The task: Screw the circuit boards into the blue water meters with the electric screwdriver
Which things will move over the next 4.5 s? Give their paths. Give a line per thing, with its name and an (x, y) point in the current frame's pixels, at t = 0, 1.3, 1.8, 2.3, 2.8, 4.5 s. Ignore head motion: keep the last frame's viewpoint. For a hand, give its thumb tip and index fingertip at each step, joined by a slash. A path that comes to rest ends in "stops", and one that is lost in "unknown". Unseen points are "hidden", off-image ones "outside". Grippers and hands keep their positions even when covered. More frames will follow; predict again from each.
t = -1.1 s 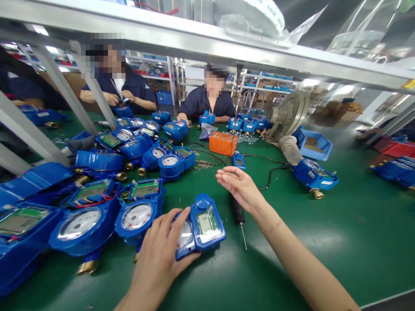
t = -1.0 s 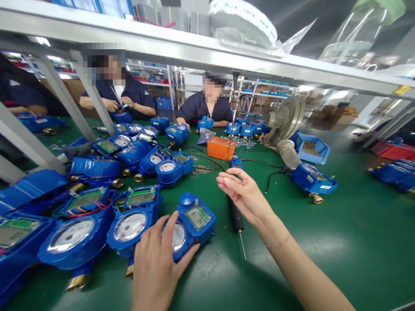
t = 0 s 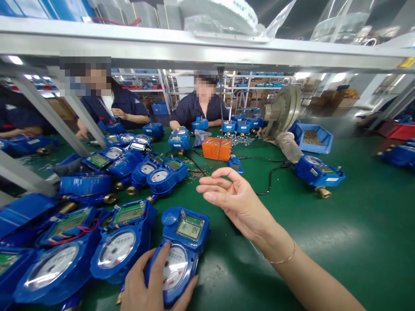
blue water meter with LCD cover: (178, 251) (175, 253) (173, 254) (172, 251) (170, 251) (148, 221)
black corded electric screwdriver: hidden (208, 182) (246, 168) (251, 179) (263, 185) (192, 117)
left hand: (187, 270)/(166, 243) (185, 270)/(166, 245) (186, 270)/(167, 245) (181, 271)/(163, 246) (172, 293)/(164, 249) (133, 157)/(136, 157)
right hand: (206, 199)/(217, 177) (199, 167)/(200, 166) (230, 160)/(232, 159) (237, 168)/(237, 166) (242, 175)/(239, 169) (175, 107)/(181, 104)

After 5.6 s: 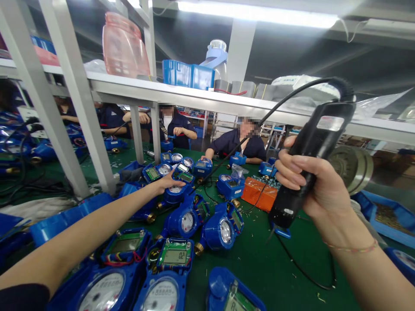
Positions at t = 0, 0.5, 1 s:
black corded electric screwdriver: (309, 162) (352, 157) hidden
right hand: (289, 160)/(299, 152) (310, 165)/(312, 141) unknown

